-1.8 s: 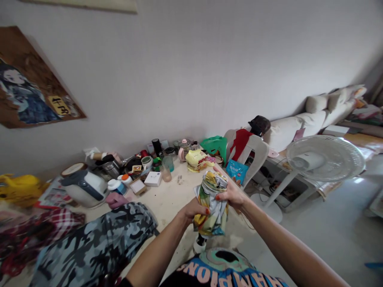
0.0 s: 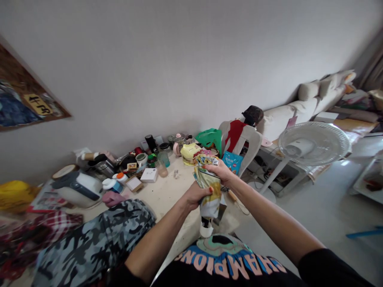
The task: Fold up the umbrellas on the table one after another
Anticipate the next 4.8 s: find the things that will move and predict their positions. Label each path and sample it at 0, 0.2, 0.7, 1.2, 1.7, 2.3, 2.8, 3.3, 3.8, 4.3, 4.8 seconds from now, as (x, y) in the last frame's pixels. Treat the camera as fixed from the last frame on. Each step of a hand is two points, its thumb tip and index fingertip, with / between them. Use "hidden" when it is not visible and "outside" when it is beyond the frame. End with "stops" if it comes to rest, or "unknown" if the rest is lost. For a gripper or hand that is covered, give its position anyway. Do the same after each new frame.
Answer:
yellow patterned folding umbrella: (209, 190) (208, 189) (201, 188) (198, 195) (197, 202) (202, 198) (194, 194) (198, 193) (206, 193) (200, 192) (193, 188)
left hand: (213, 192)/(218, 186) (220, 195)/(218, 186) (210, 194)/(211, 187) (201, 202)/(207, 194) (196, 215)/(208, 206) (192, 205)/(210, 206) (205, 206)/(202, 197) (204, 208)/(203, 199) (201, 209)/(215, 206) (211, 203)/(206, 193) (202, 201)/(199, 197)

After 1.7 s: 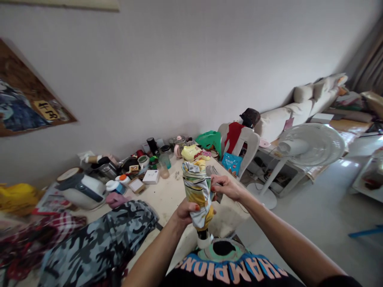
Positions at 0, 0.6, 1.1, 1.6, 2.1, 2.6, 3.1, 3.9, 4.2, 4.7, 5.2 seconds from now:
yellow patterned folding umbrella: (199, 197) (204, 193) (196, 191) (199, 190) (207, 190) (201, 189) (195, 185) (205, 189) (201, 187) (200, 189) (203, 190)
left hand: (198, 208)/(210, 201) (195, 200)/(211, 201) (207, 202)/(203, 194) (206, 203)/(205, 196) (203, 203)/(216, 202) (212, 199)/(207, 191) (204, 197)/(201, 195) (216, 203)/(209, 195) (210, 201)/(207, 197) (208, 205)/(206, 199) (211, 209)/(210, 202)
right hand: (211, 189)/(213, 192) (209, 188)/(208, 188) (210, 184)/(214, 187) (220, 183)/(224, 189) (211, 186)/(211, 186) (206, 181)/(211, 185) (215, 178)/(219, 181) (208, 180)/(211, 183) (206, 179)/(207, 181) (204, 185)/(209, 190) (207, 189)/(208, 187)

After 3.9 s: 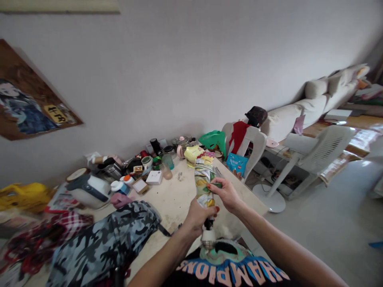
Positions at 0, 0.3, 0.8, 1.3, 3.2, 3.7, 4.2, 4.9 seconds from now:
yellow patterned folding umbrella: (205, 194) (201, 191) (200, 193) (204, 194) (231, 179) stops
grey camouflage umbrella: (105, 243) (105, 243) (105, 243) (105, 243) (105, 243) (105, 248) (77, 259) (156, 237)
left hand: (217, 209)/(210, 200) (211, 206)/(207, 202) (209, 211)/(206, 204) (212, 216)/(211, 208) (140, 248)/(135, 246) (130, 273)/(126, 279) (127, 275)/(124, 279) (158, 214)/(161, 217)
right hand: (208, 185)/(212, 188) (206, 183)/(208, 185) (204, 190)/(210, 195) (207, 195)/(209, 192) (236, 171)/(236, 176) unknown

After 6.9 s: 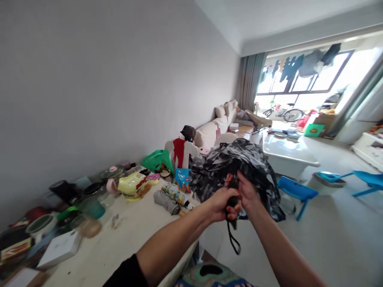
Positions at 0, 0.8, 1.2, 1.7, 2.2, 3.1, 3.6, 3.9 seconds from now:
grey camouflage umbrella: (236, 175) (289, 125) (319, 141) (319, 161) (282, 179) (127, 264) (121, 257) (125, 253)
left hand: (243, 193)/(239, 197) (267, 200)/(262, 202) (279, 206)/(275, 208) (283, 207)/(283, 205) (263, 216)/(261, 211) (121, 236)/(122, 213) (116, 240)/(113, 225) (115, 244)/(113, 222)
right hand: (235, 167)/(231, 173) (260, 150)/(268, 154) (275, 163)/(284, 169) (270, 175)/(273, 181) (251, 180)/(247, 187) (110, 221)/(104, 233) (132, 197)/(134, 198) (164, 223)/(159, 195)

